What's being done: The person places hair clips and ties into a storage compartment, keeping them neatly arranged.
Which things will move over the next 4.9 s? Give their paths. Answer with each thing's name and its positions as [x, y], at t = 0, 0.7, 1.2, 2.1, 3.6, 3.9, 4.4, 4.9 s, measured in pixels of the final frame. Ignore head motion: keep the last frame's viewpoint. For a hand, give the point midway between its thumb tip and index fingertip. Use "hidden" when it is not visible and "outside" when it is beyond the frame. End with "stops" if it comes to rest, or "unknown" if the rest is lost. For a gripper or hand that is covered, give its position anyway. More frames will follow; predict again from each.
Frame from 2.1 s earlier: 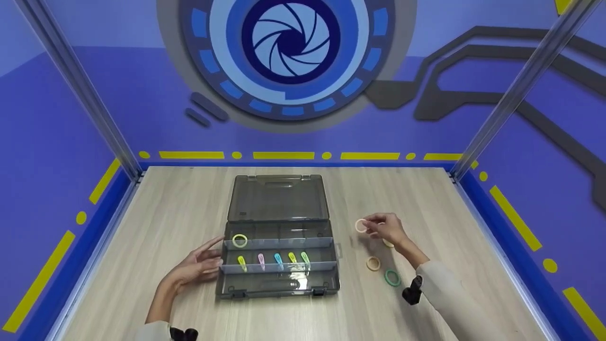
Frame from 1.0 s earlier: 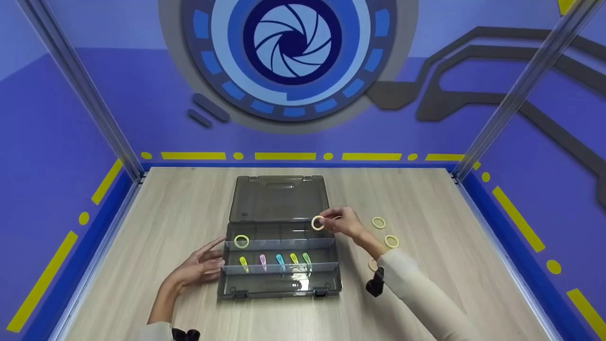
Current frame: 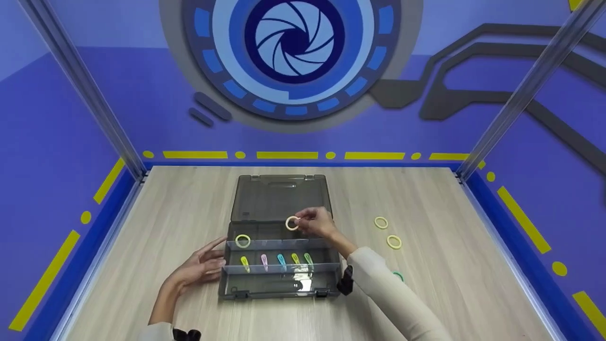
peach hair tie: [293, 224] [274, 232] [263, 234] [260, 241] stops
right hand: [299, 224] [282, 233] [272, 235] [270, 236] [392, 212] [395, 218] [388, 224] [387, 225]

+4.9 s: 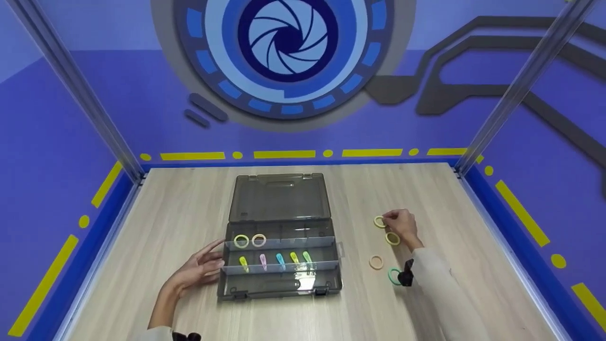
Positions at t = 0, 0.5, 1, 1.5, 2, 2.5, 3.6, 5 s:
yellow hair tie: [381, 222] [381, 219] [376, 216] [359, 219] [338, 220] [319, 222] [290, 231] [273, 238]
right hand: [386, 221] [386, 220] [383, 216] [365, 218] [346, 221] [327, 223] [298, 231] [286, 237]

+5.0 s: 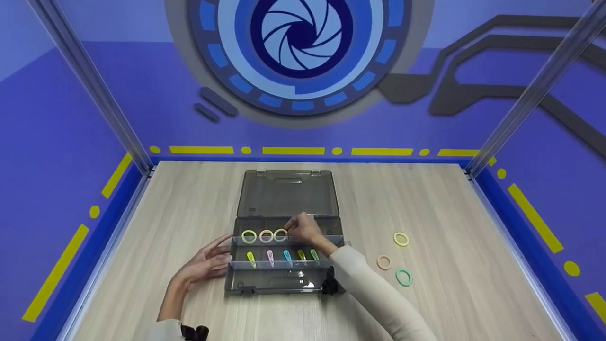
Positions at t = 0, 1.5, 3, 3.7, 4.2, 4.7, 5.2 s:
green hair tie: [403, 278] [403, 278] [403, 278] [404, 277] [401, 269] [387, 255] [370, 237]
right hand: [293, 234] [334, 223] [404, 265] [404, 273] [403, 265] [392, 252] [375, 235]

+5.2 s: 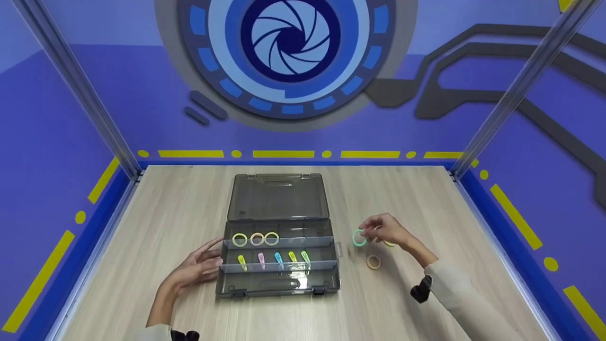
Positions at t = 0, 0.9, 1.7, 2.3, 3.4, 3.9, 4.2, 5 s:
green hair tie: [360, 238] [311, 214] [289, 225] [287, 236] stops
right hand: [365, 235] [320, 213] [297, 224] [295, 235] [320, 227] [353, 232] [367, 241] [379, 260]

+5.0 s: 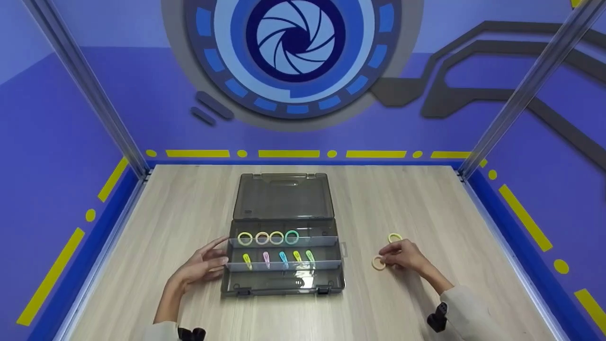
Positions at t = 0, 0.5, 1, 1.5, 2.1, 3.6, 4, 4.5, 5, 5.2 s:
peach hair tie: [379, 262] [380, 265] [376, 260] [370, 247] [353, 221] [308, 231] [306, 235] stops
right hand: [384, 260] [383, 262] [381, 258] [376, 245] [360, 222] [317, 230] [315, 233] [319, 229] [345, 217] [358, 216]

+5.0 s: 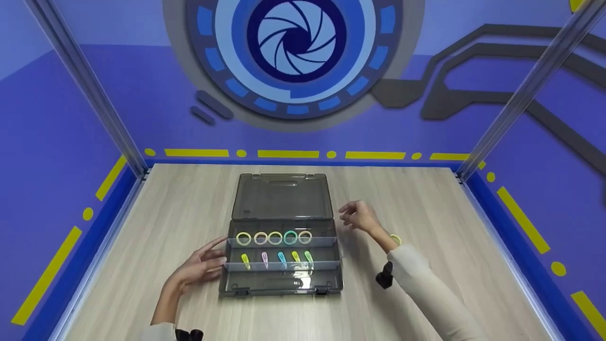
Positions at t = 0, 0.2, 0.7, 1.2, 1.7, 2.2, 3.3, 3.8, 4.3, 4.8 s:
yellow hair tie: [395, 240] [395, 240] [395, 240] [395, 240] [394, 241] [398, 245] [372, 234] [354, 228] [337, 223] [325, 225]
right hand: [344, 218] [357, 217] [392, 224] [407, 240] [400, 244] [402, 246] [379, 232] [361, 227] [344, 223] [334, 226]

